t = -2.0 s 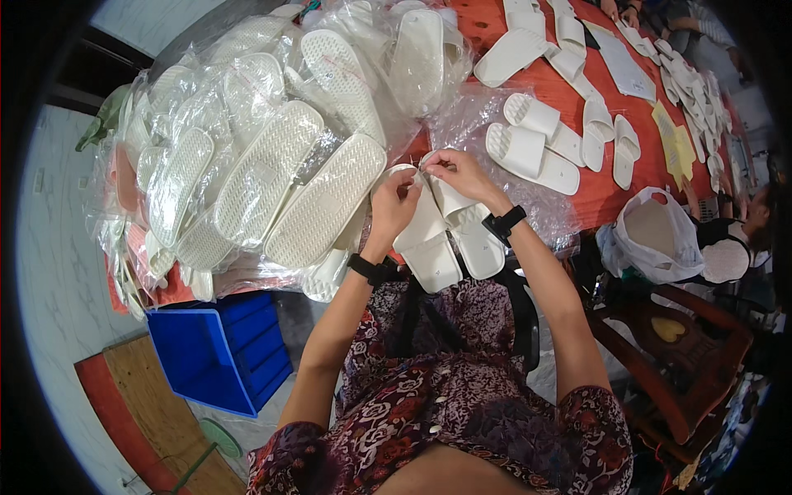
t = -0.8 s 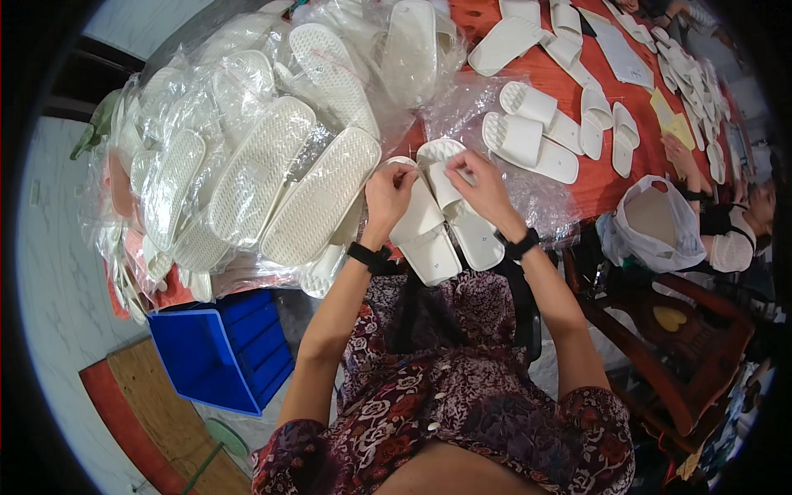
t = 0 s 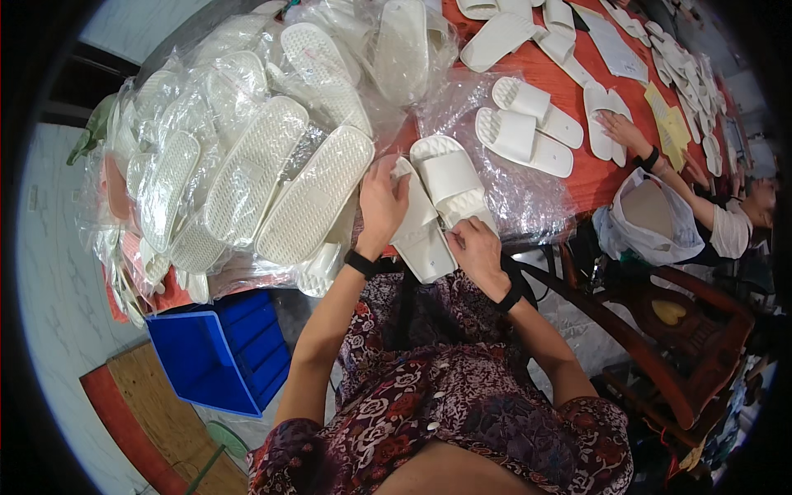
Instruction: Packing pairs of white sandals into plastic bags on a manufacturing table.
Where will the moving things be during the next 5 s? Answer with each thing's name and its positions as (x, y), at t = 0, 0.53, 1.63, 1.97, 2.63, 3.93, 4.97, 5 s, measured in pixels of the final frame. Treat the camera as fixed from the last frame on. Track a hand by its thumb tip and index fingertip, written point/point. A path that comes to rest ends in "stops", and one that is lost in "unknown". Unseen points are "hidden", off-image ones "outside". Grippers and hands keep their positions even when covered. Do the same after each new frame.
white slide sandal: (415, 223) (405, 218) (409, 220) (407, 220) (408, 220) (415, 225) (595, 112) (601, 115)
white slide sandal: (453, 192) (455, 192) (456, 193) (454, 192) (456, 195) (468, 202) (625, 105) (630, 106)
left hand: (406, 177)/(401, 164) (445, 228)/(453, 218) (435, 230)/(441, 218) (431, 246)/(435, 232) (433, 236)/(435, 231) (376, 227)/(369, 209) (281, 249)/(254, 235) (269, 250)/(237, 241)
right hand: (452, 236)/(459, 236) (464, 235)/(471, 233) (462, 218)/(467, 215) (461, 220)/(467, 215) (454, 237)/(455, 230) (442, 216)/(447, 207) (626, 114)/(625, 114) (622, 112)/(622, 112)

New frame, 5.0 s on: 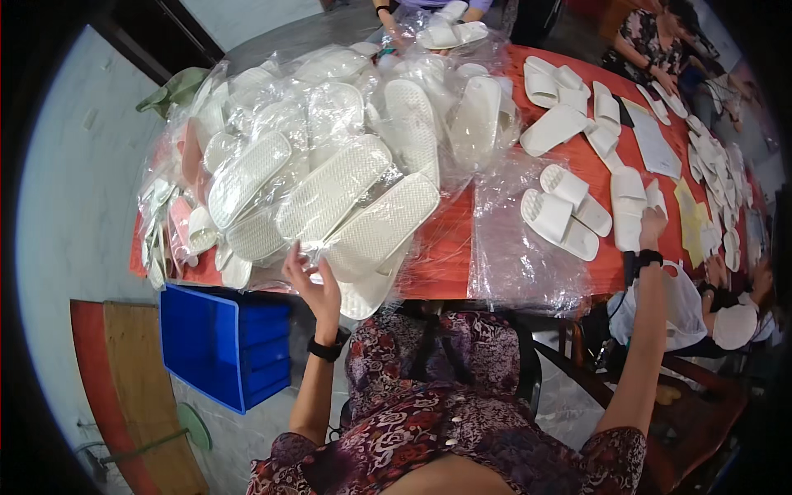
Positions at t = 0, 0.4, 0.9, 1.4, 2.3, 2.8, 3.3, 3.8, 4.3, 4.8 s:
white slide sandal: (655, 200) (644, 221) stops
white slide sandal: (333, 189) (333, 189) (335, 198) (346, 198) (415, 262) (419, 255) (408, 238) (401, 241) stops
white slide sandal: (381, 225) (381, 225) (381, 237) (407, 245) (468, 246) (468, 248) (459, 221) stops
clear plastic bag: (358, 208) (358, 208) (360, 219) (377, 234) (439, 247) (442, 245) (432, 205) (375, 108) (454, 164) (443, 215)
left hand: (322, 261)/(297, 243) (297, 238)/(282, 237) (298, 231)/(298, 222) (299, 227)/(305, 216) (417, 190)/(405, 172) (419, 182)/(420, 179) (408, 132)/(415, 130) (240, 86)/(246, 72) (271, 229)/(285, 197) (355, 139)/(368, 120)
right hand: (648, 206)/(648, 207) (465, 245)/(465, 233) (420, 248)/(428, 231) (437, 261)/(451, 227) (475, 248)/(475, 235) (484, 247)/(489, 232) (475, 246)/(479, 220) (472, 242)/(479, 226) (462, 219)/(494, 132) (519, 252)/(521, 231)

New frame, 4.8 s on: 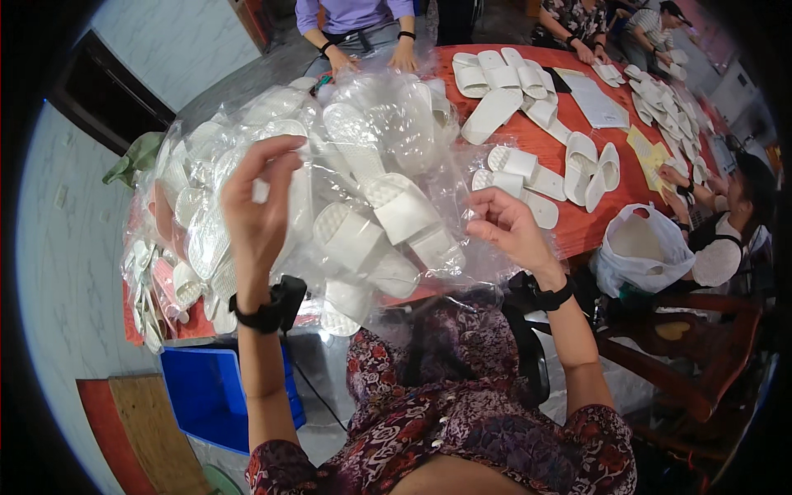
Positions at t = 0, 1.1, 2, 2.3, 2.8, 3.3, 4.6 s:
clear plastic bag: (384, 210) (430, 255) (426, 262) (428, 249) (428, 239) (442, 234) (493, 227)
left hand: (289, 162)/(296, 144) (401, 178)/(394, 164) (383, 174)/(379, 171) (426, 174)/(420, 169) (338, 197)/(325, 183) (392, 225)/(390, 225) (474, 245)/(471, 213)
right hand: (470, 229)/(466, 209) (453, 224)/(448, 221) (491, 291)/(491, 279) (492, 235)/(494, 222) (498, 188)/(494, 189) (510, 198)/(506, 200) (526, 194)/(529, 181)

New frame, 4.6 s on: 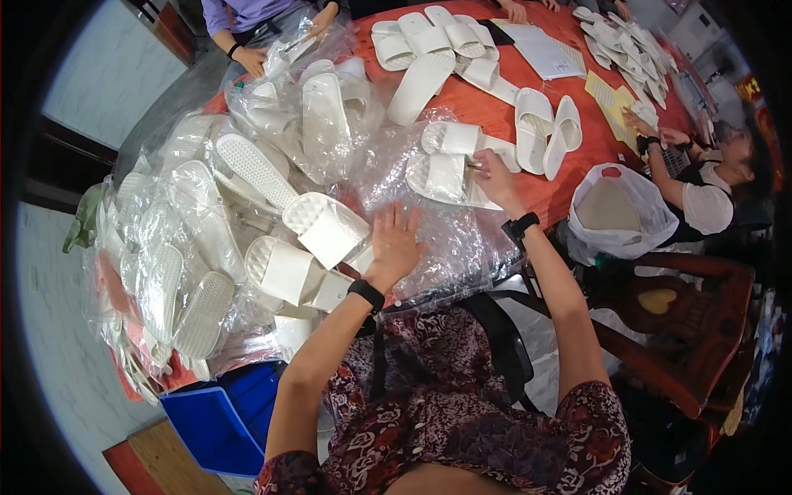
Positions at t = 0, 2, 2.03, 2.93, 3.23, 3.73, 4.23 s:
white slide sandal: (301, 277) (305, 280) (306, 278) (344, 294) (348, 290) (344, 286) (348, 283)
white slide sandal: (339, 235) (339, 235) (339, 235) (397, 263) (399, 259) stops
clear plastic bag: (439, 223) (417, 241) stops
left hand: (423, 243)/(414, 207) (309, 288)/(267, 257) (310, 288)/(268, 256) (339, 299)/(325, 250) (348, 291)/(336, 250) (351, 309)/(350, 295) (378, 299)/(384, 286)
right hand: (476, 171)/(478, 156) (388, 251)/(382, 241) (376, 255)/(369, 246) (395, 255)/(389, 260) (395, 250)/(389, 257) (389, 309)/(397, 303) (396, 308)/(396, 299)

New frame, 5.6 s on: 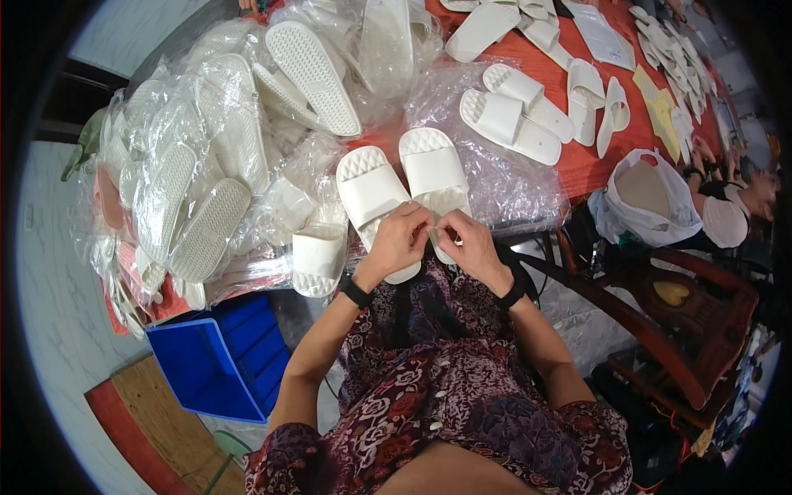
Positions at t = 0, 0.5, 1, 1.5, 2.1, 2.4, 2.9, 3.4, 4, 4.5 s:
white slide sandal: (377, 210) (377, 210) (379, 212) (378, 212) (378, 210) (378, 210) (377, 213) (381, 213) (383, 208) (400, 207)
white slide sandal: (437, 189) (437, 189) (437, 189) (437, 190) (437, 189) (437, 188) (435, 193) (436, 189) (438, 186) (449, 175)
left hand: (426, 230)/(427, 225) (424, 229)/(427, 226) (396, 230)/(399, 225) (417, 228)/(422, 216) (436, 223)/(438, 217) (432, 222)/(434, 218) (432, 225)/(436, 220) (378, 218)/(375, 176) (371, 213)/(354, 173) (383, 215)/(353, 176)
right hand: (442, 233)/(446, 227) (440, 233)/(444, 228) (439, 227)/(444, 221) (436, 219)/(443, 216) (454, 228)/(459, 221) (448, 227)/(453, 222) (449, 227)/(452, 222) (433, 225)/(446, 200) (401, 206)/(417, 182) (427, 195)/(432, 197)

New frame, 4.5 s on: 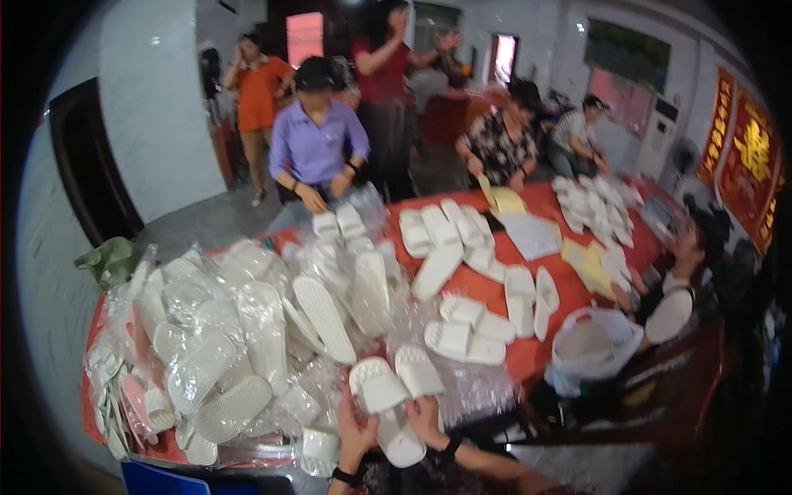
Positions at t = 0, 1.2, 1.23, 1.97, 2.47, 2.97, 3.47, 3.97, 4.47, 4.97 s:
white slide sandal: (386, 410) (523, 282) (521, 284) (517, 302) stops
white slide sandal: (422, 385) (553, 277) (554, 279) (546, 300) stops
bagged pair of white sandals: (217, 390) (217, 390) (217, 390) (217, 390) (218, 384) (221, 397) (284, 391) (324, 387) (331, 385) (336, 391)
left hand: (374, 415)/(350, 387) (426, 431)/(427, 407) (424, 431)/(424, 407) (267, 415)/(251, 401) (185, 398)/(187, 406) (171, 400)/(164, 395) (211, 373)/(206, 364) (289, 344)/(289, 354) stops
right hand: (407, 401)/(411, 402) (538, 274)/(549, 273) (534, 275)/(546, 272) (409, 394)/(387, 388) (359, 437)/(349, 427) (357, 428)/(352, 418) (372, 398)/(361, 396) (421, 394)/(408, 395) (380, 400)/(375, 392) (367, 404)/(365, 398)

